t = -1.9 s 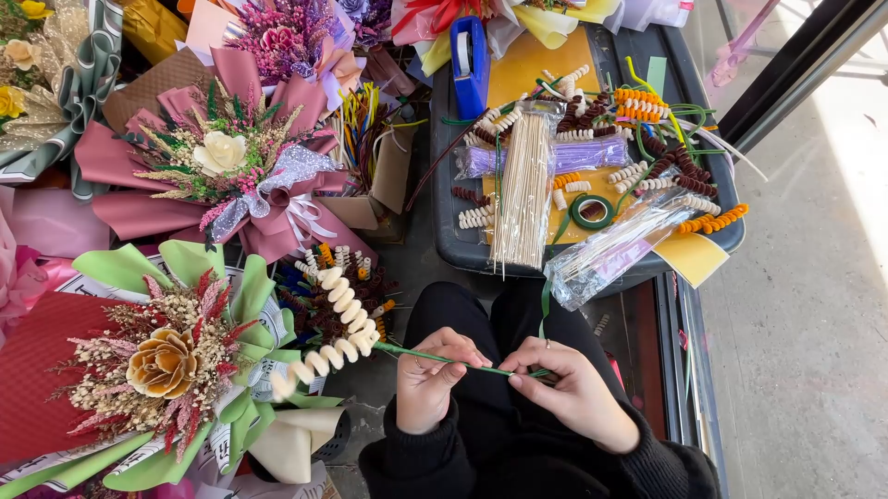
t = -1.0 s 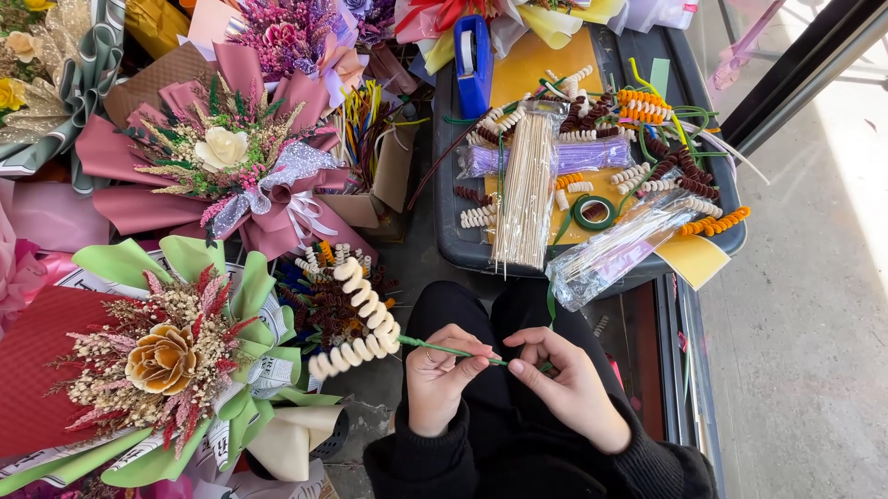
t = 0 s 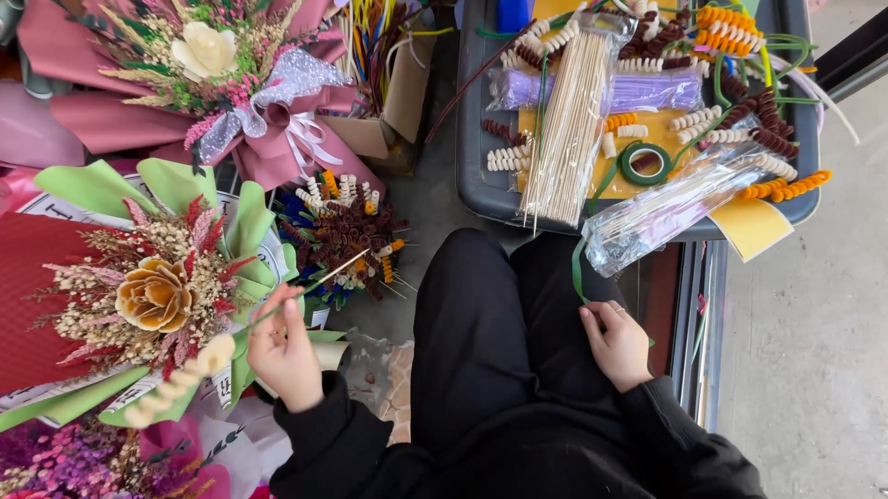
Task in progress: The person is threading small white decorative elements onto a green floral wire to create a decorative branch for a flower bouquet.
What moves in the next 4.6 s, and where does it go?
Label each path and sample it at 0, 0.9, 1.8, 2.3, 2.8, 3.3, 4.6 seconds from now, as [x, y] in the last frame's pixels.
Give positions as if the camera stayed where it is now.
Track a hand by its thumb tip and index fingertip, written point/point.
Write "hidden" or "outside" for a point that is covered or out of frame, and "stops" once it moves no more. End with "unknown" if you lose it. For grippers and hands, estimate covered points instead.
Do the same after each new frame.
white spiral branch with green stem: [222, 347] [307, 255] [305, 242] [313, 245] [356, 247] [358, 235] [358, 235]
green floral tape strip: [577, 270] [587, 298] [590, 310] [592, 313] [591, 311] [584, 291] [584, 321]
white pipe-cleaner coil: [508, 154] [508, 154] [508, 154] [508, 154] [508, 154] [508, 154] [499, 192]
white pipe-cleaner coil: [508, 165] [508, 165] [508, 165] [508, 165] [508, 165] [508, 165] [498, 201]
left hand: [291, 301]/[285, 285] [333, 232]/[336, 226] [332, 226]/[333, 222] [337, 235]/[339, 231] [341, 263]/[321, 252] [486, 314]/[452, 274] [484, 324]/[493, 318]
right hand: [582, 309]/[584, 311] [586, 309]/[585, 320] [587, 316]/[585, 329] [589, 318]/[586, 329] [590, 317]/[587, 329] [585, 316]/[589, 320] [512, 197]/[507, 186]

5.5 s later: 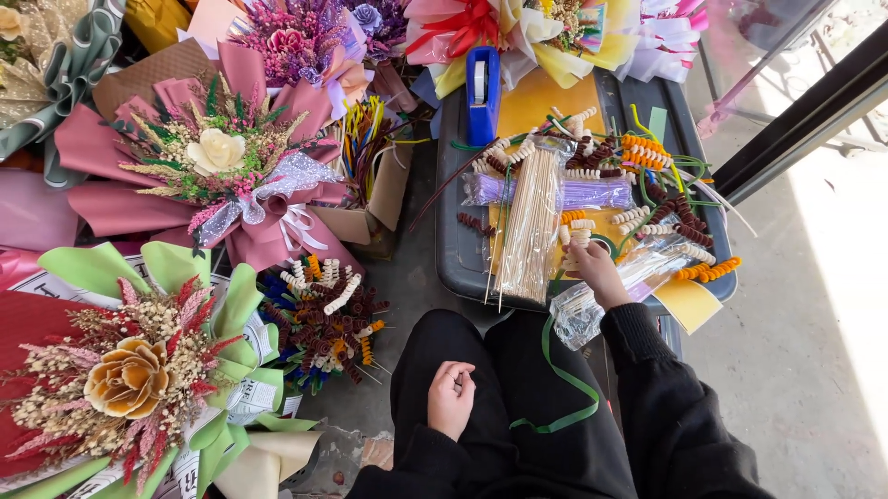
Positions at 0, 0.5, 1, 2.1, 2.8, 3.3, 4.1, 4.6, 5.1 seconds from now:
white pipe-cleaner coil: [580, 234] [592, 246] [571, 258] [509, 371] [494, 377] stops
white pipe-cleaner coil: [579, 241] [589, 251] [569, 263] stops
left hand: [466, 374]/[475, 370] [462, 375]/[473, 373] [471, 371]/[478, 370] [510, 373]/[505, 364] [519, 383]/[514, 369] [513, 378]/[506, 368] stops
right hand: [572, 238]/[565, 247] [582, 248]/[584, 259] [569, 267]/[558, 267] [551, 346]/[506, 357] [519, 379]/[521, 370] [512, 382]/[512, 374] [512, 384]/[517, 389] [523, 383]/[514, 384] [514, 382]/[514, 374]

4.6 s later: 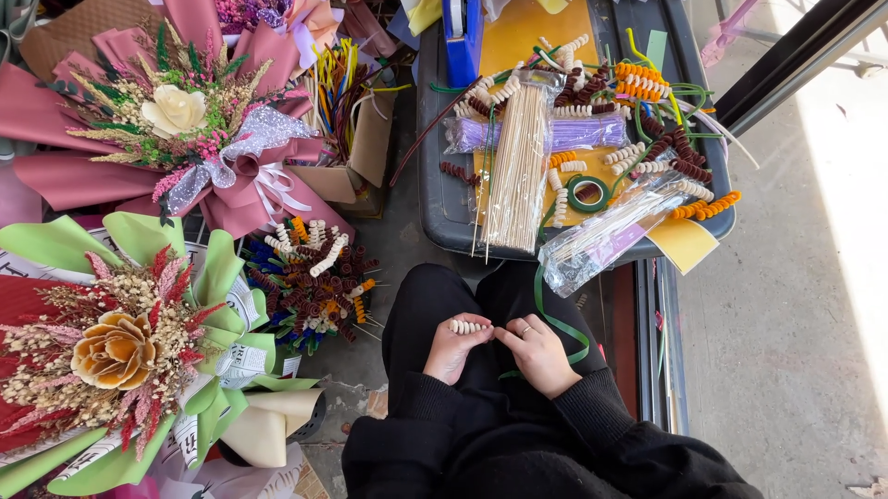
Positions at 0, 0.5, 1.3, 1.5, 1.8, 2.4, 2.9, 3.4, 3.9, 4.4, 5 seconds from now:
white pipe-cleaner coil: [466, 327] [471, 327] [472, 329] [471, 328] [469, 325] [473, 324] [554, 187] [555, 173] stops
white pipe-cleaner coil: [561, 208] [561, 208] [561, 208] [561, 208] [561, 208] [561, 208] [561, 208] [560, 207] [566, 209] [482, 329] [470, 326]
left hand: [495, 331]/[489, 321] [498, 332]/[491, 319] [502, 337]/[494, 322] [499, 334]/[490, 319] [494, 329]/[485, 316] [494, 333]/[484, 305] [491, 328]/[486, 300] [487, 323]/[486, 300] [485, 320]/[486, 300] [502, 343]/[500, 313] [497, 336]/[492, 324]
right hand: [508, 332]/[499, 333] [499, 331]/[498, 323] [502, 332]/[500, 335] [499, 331]/[499, 325] [505, 328]/[503, 324] [504, 324]/[504, 324] [566, 220]/[572, 208] [554, 228]/[568, 227] [570, 229]/[572, 226] [509, 332]/[503, 342] [497, 333]/[499, 332]

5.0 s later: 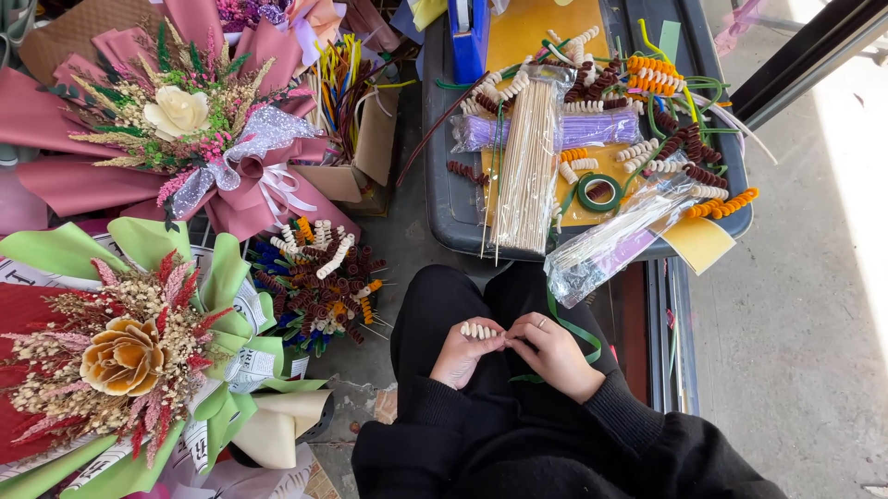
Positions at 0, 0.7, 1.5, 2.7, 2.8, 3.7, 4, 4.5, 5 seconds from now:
white pipe-cleaner coil: [479, 331] [473, 330] [471, 330] [465, 329] [465, 329] [476, 319] [481, 307] stops
left hand: [506, 340]/[501, 327] [502, 338]/[497, 327] [499, 341]/[496, 329] [495, 336]/[489, 324] [494, 336]/[489, 324] [507, 340]/[501, 306] [505, 333]/[501, 320] stops
right hand: [507, 339]/[509, 337] [506, 348]/[503, 337] [505, 348]/[501, 344] [504, 332]/[504, 329] [509, 334]/[505, 333] [507, 331]/[506, 325] [501, 335]/[503, 330] [575, 285]/[575, 282] [571, 268]/[572, 262]

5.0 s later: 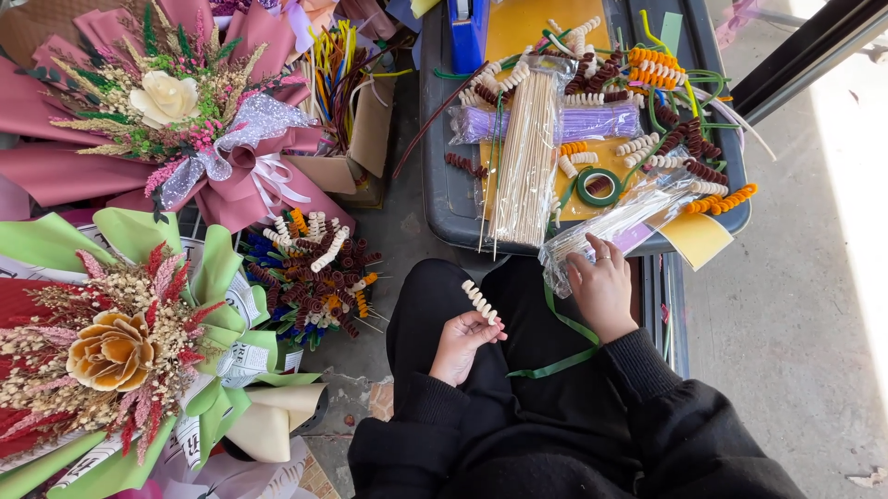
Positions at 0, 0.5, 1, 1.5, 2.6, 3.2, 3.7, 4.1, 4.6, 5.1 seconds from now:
white pipe-cleaner coil: [480, 301] [480, 301] [480, 300] [481, 298] [465, 328] [473, 392] [501, 382] [486, 384] [486, 399] [471, 400]
wooden skewer: hidden hidden hidden hidden [562, 428] [525, 393] [540, 388] [533, 399] [534, 405] [535, 413]
crinkled clear plastic bag of sticks: [612, 227] [615, 226] [613, 225] [612, 227] [629, 254] stops
left hand: [499, 327]/[497, 319] [499, 327]/[495, 319] [499, 326]/[495, 318] [498, 326]/[494, 318] [513, 345]/[510, 336] [521, 381]/[518, 370] [530, 392]/[521, 362] [524, 383]/[492, 411] [537, 409]/[534, 380] [527, 392]/[523, 387]
right hand: [570, 264]/[571, 257] [572, 262]/[566, 251] [571, 270]/[573, 263] [564, 272]/[567, 272] [597, 385]/[599, 354] [532, 404]/[516, 400] [540, 392]/[527, 382] [533, 405]/[520, 372] [526, 393]/[523, 386] [536, 419]/[526, 398]

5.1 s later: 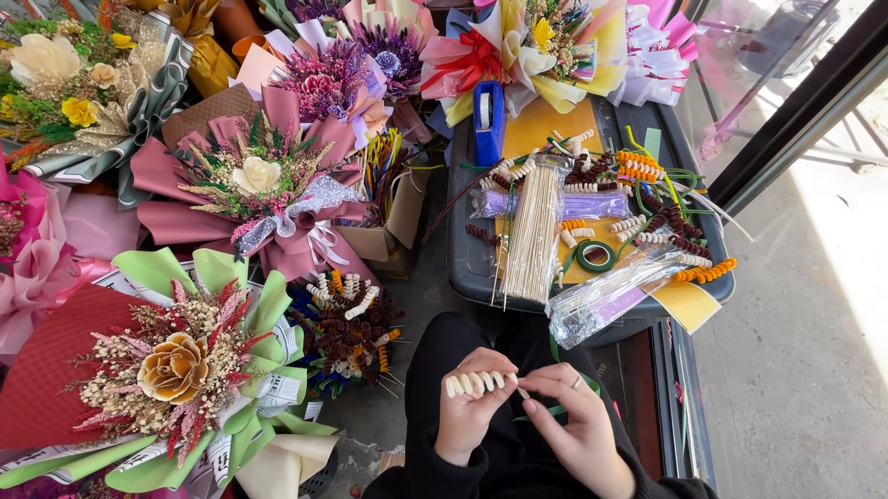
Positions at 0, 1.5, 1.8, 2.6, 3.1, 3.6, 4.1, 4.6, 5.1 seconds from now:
white pipe-cleaner coil: [475, 383] [488, 373] [481, 369] [508, 360] [512, 349] [517, 348] stops
wooden skewer: [524, 395] [555, 427] [554, 425] [567, 437] [569, 435] [571, 436] [573, 435] [574, 435] hidden
left hand: [518, 377]/[516, 375] [519, 381]/[522, 377] [513, 376]/[515, 374] [533, 370]/[532, 361] [534, 367]/[541, 355] [537, 369]/[541, 363] [533, 369]/[538, 354] [531, 370]/[531, 365] [535, 368]/[532, 364]
right hand: [525, 400]/[518, 384] [518, 401]/[519, 391] [513, 406]/[517, 389] [529, 385]/[534, 377] [533, 377]/[537, 374] [537, 379]/[535, 378] [537, 368]/[530, 365] [543, 366]/[538, 365] [542, 362]/[537, 340]

